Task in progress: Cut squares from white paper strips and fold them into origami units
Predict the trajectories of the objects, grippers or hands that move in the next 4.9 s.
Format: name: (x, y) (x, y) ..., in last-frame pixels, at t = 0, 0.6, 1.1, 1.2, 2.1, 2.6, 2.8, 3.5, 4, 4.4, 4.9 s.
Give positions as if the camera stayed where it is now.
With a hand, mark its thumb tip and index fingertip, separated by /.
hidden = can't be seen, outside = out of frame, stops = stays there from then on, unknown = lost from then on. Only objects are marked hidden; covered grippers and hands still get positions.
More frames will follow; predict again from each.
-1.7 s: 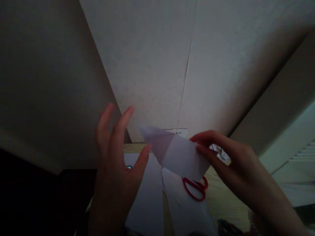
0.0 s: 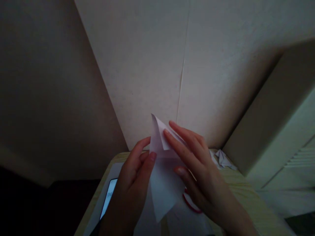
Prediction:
creased white paper piece: (165, 167) (157, 170) (173, 180) (175, 178) (182, 183) (175, 173) (173, 171) (178, 176) (172, 174) (177, 175) (177, 178)
left hand: (160, 148)/(157, 140) (164, 151)/(162, 150) (173, 161)/(177, 163) (176, 162)/(181, 166) (186, 171)/(187, 177) (178, 161)/(176, 164) (173, 159)/(170, 166) (180, 163)/(177, 165) (167, 156)/(164, 167) (170, 157)/(168, 168) (174, 164)/(170, 168)
right hand: (172, 165)/(161, 134) (169, 182)/(149, 147) (176, 163)/(174, 157) (178, 160)/(177, 159) (178, 150)/(182, 162) (178, 154)/(179, 159) (177, 167)/(183, 168) (180, 165)/(191, 166) (185, 163)/(188, 173) (180, 161)/(194, 172) (182, 162)/(193, 173)

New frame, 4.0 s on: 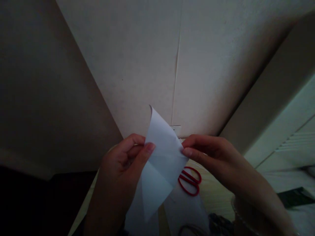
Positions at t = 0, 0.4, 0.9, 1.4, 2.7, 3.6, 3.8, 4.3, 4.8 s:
creased white paper piece: (161, 161) (166, 162) (167, 165) (170, 171) (168, 170) (166, 165) (167, 166) (166, 167) (171, 172)
left hand: (156, 144)/(153, 154) (160, 144)/(157, 155) (164, 151)/(159, 155) (162, 150)/(162, 158) (155, 147)/(157, 158) (159, 151)/(158, 157) (157, 152)/(154, 156) (159, 155)/(158, 156) (159, 157)/(159, 164)
right hand: (176, 150)/(180, 159) (171, 148)/(185, 158) (173, 149)/(184, 159) (175, 149)/(185, 155) (181, 151)/(189, 160) (183, 150)/(182, 153) (182, 147)/(184, 158) (176, 150)/(179, 158) (172, 153)/(184, 159)

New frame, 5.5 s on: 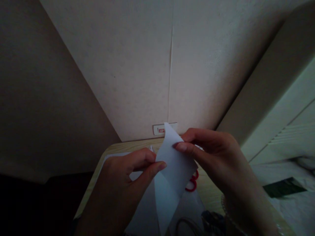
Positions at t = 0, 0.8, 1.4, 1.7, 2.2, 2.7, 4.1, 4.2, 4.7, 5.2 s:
creased white paper piece: (173, 172) (171, 173) (169, 175) (169, 176) (165, 175) (166, 173) (175, 185) (176, 186) (181, 186) (174, 165)
left hand: (163, 160)/(165, 175) (156, 153)/(160, 165) (152, 151)/(155, 171) (151, 149)/(155, 171) (158, 156)/(161, 158) (157, 156)/(160, 160) (168, 168)/(168, 181) (169, 168)/(166, 182) (171, 175)/(159, 196) (139, 157)/(159, 148)
right hand: (167, 144)/(179, 157) (168, 153)/(173, 164) (165, 148)/(179, 166) (164, 148)/(182, 169) (167, 153)/(180, 166) (164, 151)/(177, 164) (171, 145)/(171, 144) (177, 137)/(175, 142) (178, 134)/(186, 161) (182, 131)/(181, 172)

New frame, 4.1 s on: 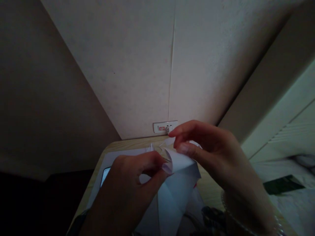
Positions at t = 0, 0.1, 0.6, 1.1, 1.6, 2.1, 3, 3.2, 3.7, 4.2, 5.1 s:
creased white paper piece: (177, 182) (178, 183) (183, 183) (176, 162) (168, 120) (161, 106) (153, 182) (161, 170) (156, 174) (152, 173) (155, 170)
left hand: (170, 166)/(170, 178) (170, 165)/(168, 180) (173, 172)/(161, 193) (141, 154)/(161, 146) (110, 128)/(125, 128) (147, 143)/(149, 150) unknown
right hand: (173, 142)/(173, 141) (179, 134)/(177, 139) (180, 132)/(189, 158) (184, 128)/(183, 169) (170, 137)/(183, 158) (160, 142)/(167, 154) (180, 139)/(174, 147) (181, 139)/(173, 147) (181, 140)/(171, 144) (168, 143)/(179, 165) (170, 139)/(184, 165)

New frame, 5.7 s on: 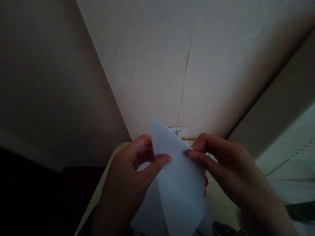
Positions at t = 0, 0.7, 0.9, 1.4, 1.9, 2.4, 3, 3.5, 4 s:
creased white paper piece: (177, 177) (185, 182) (183, 183) (183, 184) (168, 151) (163, 140) (170, 170) (162, 160) (157, 167)
red-handled scissors: (206, 185) (206, 185) (206, 185) (206, 185) (206, 185) (206, 185) (206, 185) (206, 185) (190, 179)
left hand: (172, 153)/(168, 149) (178, 163)/(177, 156) (178, 164)/(179, 160) (178, 165)/(178, 176) (146, 148)/(160, 149) (145, 151)/(165, 150) (171, 158)/(172, 167) (154, 145)/(151, 142) (150, 144)/(153, 131)
right hand: (183, 151)/(194, 165) (179, 153)/(193, 166) (179, 152)/(185, 160) (182, 148)/(189, 158) (192, 160)/(194, 168) (191, 145)/(195, 161) (192, 147)/(195, 155) (191, 158)/(191, 164) (198, 188)/(192, 179)

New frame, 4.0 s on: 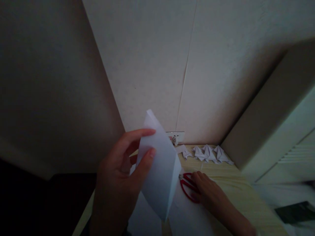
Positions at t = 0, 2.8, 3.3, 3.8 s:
creased white paper piece: (159, 167) (176, 178) (180, 180) (181, 180)
red-handled scissors: (187, 182) (209, 191) (212, 193) (212, 190)
left hand: (153, 147)/(156, 135) (174, 162)/(181, 147) (176, 164)/(183, 149) (178, 163)/(186, 149)
right hand: (195, 191)/(190, 183) (210, 211)/(194, 202) (215, 205)/(197, 201) (214, 206)/(198, 201)

